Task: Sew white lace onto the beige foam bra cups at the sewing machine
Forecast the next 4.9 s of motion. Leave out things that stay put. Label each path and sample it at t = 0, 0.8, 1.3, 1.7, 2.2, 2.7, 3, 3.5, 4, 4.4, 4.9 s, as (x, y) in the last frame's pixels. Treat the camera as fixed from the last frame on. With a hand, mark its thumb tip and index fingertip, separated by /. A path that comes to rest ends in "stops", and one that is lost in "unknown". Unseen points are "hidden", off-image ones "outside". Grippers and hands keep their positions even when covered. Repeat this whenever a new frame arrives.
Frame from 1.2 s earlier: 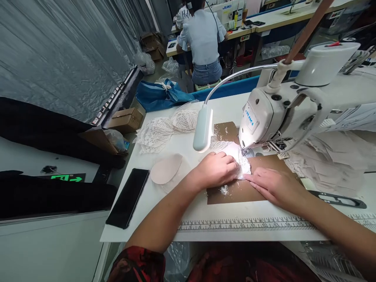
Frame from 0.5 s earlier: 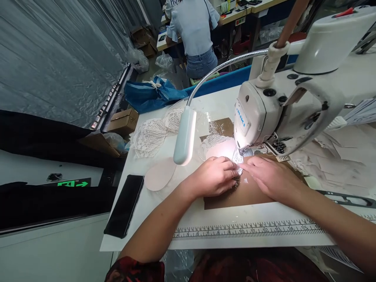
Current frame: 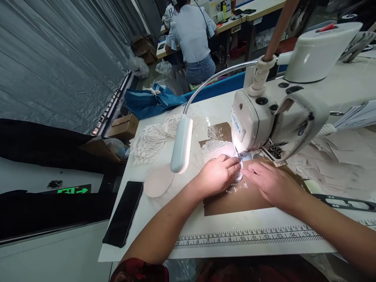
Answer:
beige foam bra cup with white lace: (223, 154) (221, 151) (220, 150) (216, 145) (199, 151) (201, 145) stops
beige foam bra cup with white lace: (159, 182) (159, 182) (159, 182) (159, 182) (159, 182) (176, 197) (246, 205) (251, 195) (240, 191) (233, 187) (233, 188)
left hand: (239, 174)/(241, 167) (238, 172)/(240, 165) (238, 172)/(240, 166) (235, 164)/(236, 158) (215, 156)/(215, 145) (181, 206)/(187, 198) (271, 240)/(264, 217) (247, 195)/(244, 177) (242, 187)/(240, 162) (229, 181)/(238, 163) (246, 190)/(242, 173)
right hand: (259, 176)/(244, 175) (261, 175)/(243, 170) (260, 172)/(242, 165) (259, 171)/(242, 165) unknown

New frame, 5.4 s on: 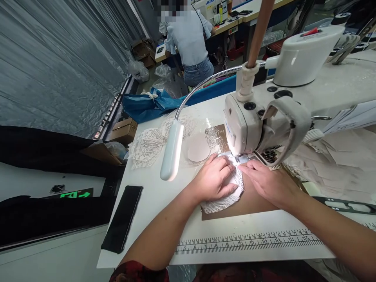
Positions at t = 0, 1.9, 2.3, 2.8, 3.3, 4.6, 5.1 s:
beige foam bra cup with white lace: (227, 186) (220, 166) (220, 165) (220, 163) stops
left hand: (238, 186)/(236, 170) (235, 185)/(236, 171) (231, 177)/(227, 181) (234, 183)/(235, 174) (235, 185)/(238, 170) (233, 187)/(240, 183) (232, 187)/(240, 183)

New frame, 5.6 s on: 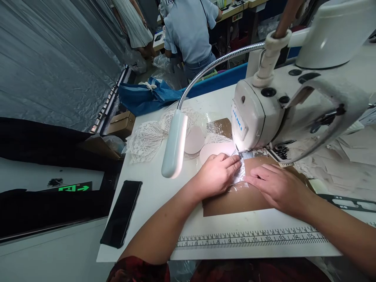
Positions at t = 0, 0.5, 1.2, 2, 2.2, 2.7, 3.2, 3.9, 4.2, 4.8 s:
beige foam bra cup with white lace: (220, 155) (216, 149) (213, 146) (228, 170) (228, 168) (221, 163) (216, 154) (209, 157) (232, 198) (232, 208)
black thread snips: (350, 204) (350, 204) (350, 204) (350, 204) (350, 204) (350, 204) (350, 204) (332, 200) (327, 199) (352, 210)
left hand: (235, 173)/(241, 163) (233, 172)/(242, 164) (235, 166)/(238, 155) (248, 185)/(245, 167) (247, 184)/(244, 165) (238, 177)/(243, 166) (226, 164)/(234, 155) (221, 164)/(225, 161) (245, 225)/(252, 220) (231, 187)/(227, 181)
right hand: (259, 183)/(245, 182) (263, 171)/(245, 167) (264, 171)/(245, 165) (264, 185)/(255, 187) (264, 185)/(254, 186) (261, 180)/(250, 178) (256, 170)/(242, 164) (299, 197)/(285, 184) (338, 209)/(317, 194) (347, 221)/(321, 198)

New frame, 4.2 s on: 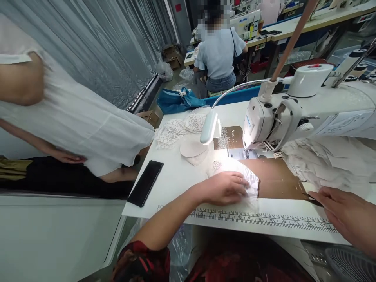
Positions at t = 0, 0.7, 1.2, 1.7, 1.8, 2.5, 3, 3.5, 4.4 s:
beige foam bra cup with white lace: (193, 149) (193, 149) (193, 149) (193, 149) (193, 149) (193, 149) (193, 149) (193, 149) (213, 181)
beige foam bra cup with white lace: (236, 180) (235, 190) (232, 199) (232, 197) (233, 198) (244, 203) (244, 201) (244, 201) (266, 205)
black thread snips: (317, 201) (327, 199) (252, 177) (246, 171) (248, 175) (253, 177) (256, 178) (247, 176) (250, 169)
left hand: (243, 199)/(249, 198) (236, 172)/(233, 169) (244, 182)/(245, 181) (244, 181)/(243, 181) (239, 185)/(242, 179) (237, 188)/(237, 182) (244, 181)/(244, 185) (246, 182)/(244, 188) (226, 163)/(223, 166)
right hand: (327, 211)/(310, 198) (322, 206)/(308, 192) (247, 180)/(240, 174) (242, 176)/(239, 169) (243, 178)/(241, 175) (244, 181)/(247, 186) (251, 181)/(245, 176) (247, 177)/(244, 178) (242, 178)/(237, 164)

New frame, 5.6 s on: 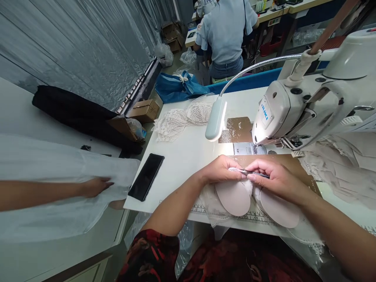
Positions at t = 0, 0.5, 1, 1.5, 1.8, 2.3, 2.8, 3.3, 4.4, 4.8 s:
beige foam bra cup with white lace: (233, 195) (238, 193) (235, 194) (236, 193) (237, 192) (237, 193) (234, 203) (184, 198) hidden hidden
beige foam bra cup with white lace: (279, 208) (279, 208) (279, 208) (279, 208) (279, 208) (279, 208) (282, 217) hidden hidden hidden
black thread snips: (256, 173) (258, 170) (253, 170) (257, 163) (258, 173) (257, 173) (294, 187) hidden (299, 213) (359, 212)
left hand: (249, 179)/(244, 180) (241, 185)/(242, 178) (238, 178)/(240, 165) (246, 176)/(244, 175) (248, 175)/(247, 173) (250, 179)/(244, 179) (235, 193)/(231, 184) (188, 184)/(196, 181) (344, 223)/(358, 198) outside
right hand: (248, 174)/(245, 175) (246, 172)/(246, 174) (243, 172)/(244, 176) (254, 167)/(247, 162) (250, 174)/(245, 171) (248, 174)/(245, 174) (279, 190)/(276, 180) unknown

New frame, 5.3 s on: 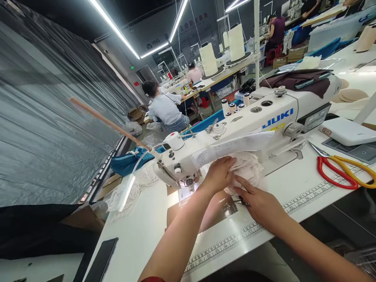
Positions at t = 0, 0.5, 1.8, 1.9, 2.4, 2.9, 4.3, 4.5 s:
white lace and mesh piece: (240, 168) (204, 269) (153, 274) (155, 268) (132, 269) (105, 271) hidden hidden
white lace and mesh piece: (242, 171) outside outside outside (192, 269) (175, 262) (196, 268) (209, 262)
left hand: (232, 168)/(237, 160) (193, 229)/(197, 216) (162, 251)/(169, 238) (160, 251)/(165, 232) (139, 246)/(144, 227) outside/(149, 248) unknown
right hand: (251, 199)/(232, 187) (243, 215)/(235, 203) (168, 247)/(175, 246) (168, 247)/(173, 242) (198, 243)/(196, 242) outside outside/(199, 260) (200, 276)/(207, 261)

